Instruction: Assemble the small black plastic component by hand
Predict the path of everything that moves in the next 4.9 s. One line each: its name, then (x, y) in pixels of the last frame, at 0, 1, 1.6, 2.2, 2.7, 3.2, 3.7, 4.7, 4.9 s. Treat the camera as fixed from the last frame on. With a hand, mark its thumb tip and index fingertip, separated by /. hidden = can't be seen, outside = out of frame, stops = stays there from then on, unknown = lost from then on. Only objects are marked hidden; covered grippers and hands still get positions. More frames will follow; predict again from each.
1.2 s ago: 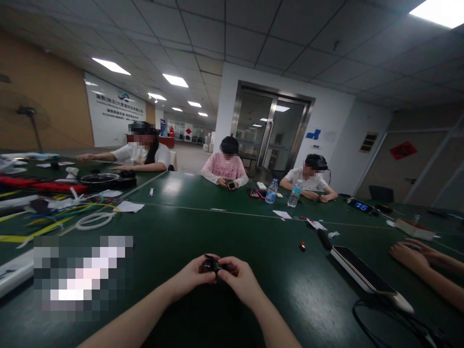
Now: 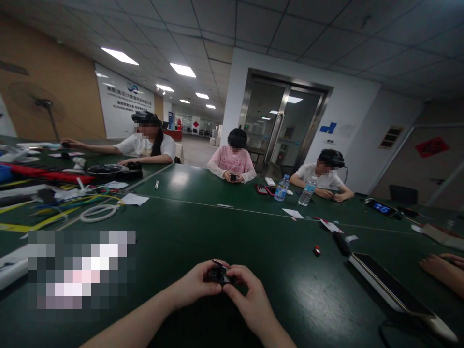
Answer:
tiny dark plastic piece: hidden hidden hidden hidden (257, 255) (256, 255) (257, 256) (247, 260) (234, 269)
left hand: (222, 291)/(229, 268) (223, 287)/(231, 268) (221, 286)/(227, 267) (220, 285)/(225, 267) (218, 277)/(224, 260) (219, 279)/(224, 260) (219, 285)/(224, 261) (221, 285)/(226, 263) (221, 288)/(226, 265)
right hand: (227, 287)/(225, 276) (225, 288)/(223, 276) (224, 289)/(220, 273) (224, 287)/(221, 275) (256, 260)/(256, 253) (256, 260)/(255, 255) (255, 260)/(255, 253) (247, 265)/(247, 258) (235, 277)/(233, 266)

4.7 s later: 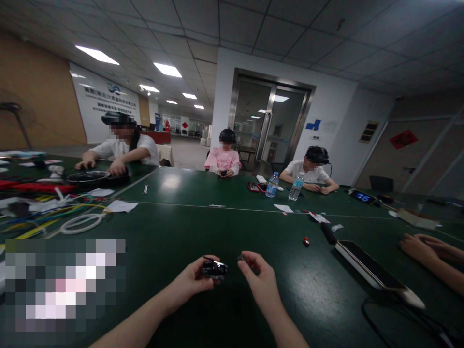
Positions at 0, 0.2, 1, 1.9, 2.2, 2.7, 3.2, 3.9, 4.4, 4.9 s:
tiny dark plastic piece: (240, 257) (228, 266) hidden hidden hidden hidden hidden hidden hidden hidden
right hand: (240, 261)/(240, 254) (228, 274)/(226, 264) (218, 286)/(215, 274) (221, 285)/(216, 275) (220, 284)/(215, 275) (222, 281)/(221, 263) (222, 281)/(221, 263) (222, 283)/(221, 263) (222, 282)/(219, 267) (223, 284)/(218, 266)

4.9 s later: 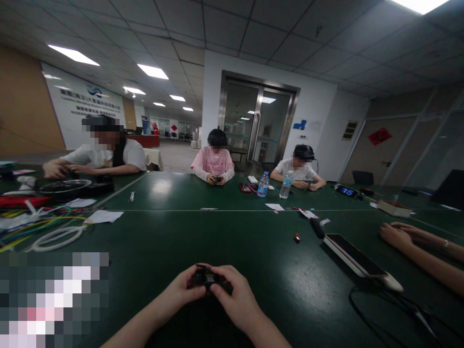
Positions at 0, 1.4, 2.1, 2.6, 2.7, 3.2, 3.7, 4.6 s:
right hand: (215, 288)/(209, 270) (214, 289)/(209, 270) (210, 291)/(207, 282) stops

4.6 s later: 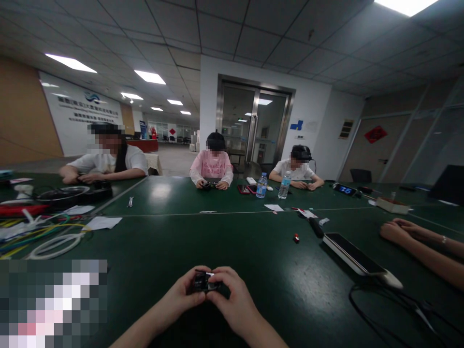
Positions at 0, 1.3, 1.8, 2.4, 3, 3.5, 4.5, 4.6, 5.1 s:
tiny dark plastic piece: hidden (254, 251) (231, 260) hidden hidden hidden hidden hidden hidden
left hand: (205, 294)/(209, 272) (205, 290)/(209, 267) (206, 292)/(210, 269) (208, 295)/(211, 274) (209, 286)/(208, 276) (209, 283)/(208, 278) (207, 288)/(209, 270) stops
right hand: (210, 295)/(207, 284) (257, 250)/(254, 248) (232, 265)/(232, 256) (209, 293)/(205, 282) (208, 299)/(203, 277) (211, 297)/(206, 273) (214, 290)/(209, 271) (215, 291)/(209, 273) (215, 289)/(207, 280)

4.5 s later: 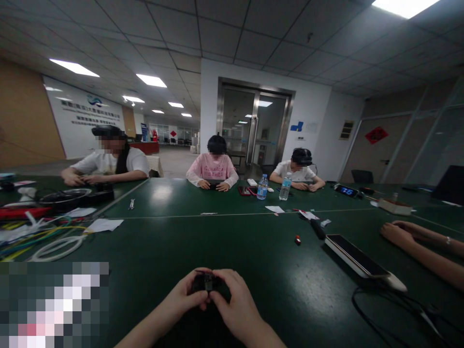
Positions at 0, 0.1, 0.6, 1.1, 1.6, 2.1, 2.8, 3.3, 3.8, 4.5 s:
right hand: (216, 294)/(211, 274) (216, 294)/(210, 275) (217, 293)/(209, 283) (215, 290)/(209, 287) stops

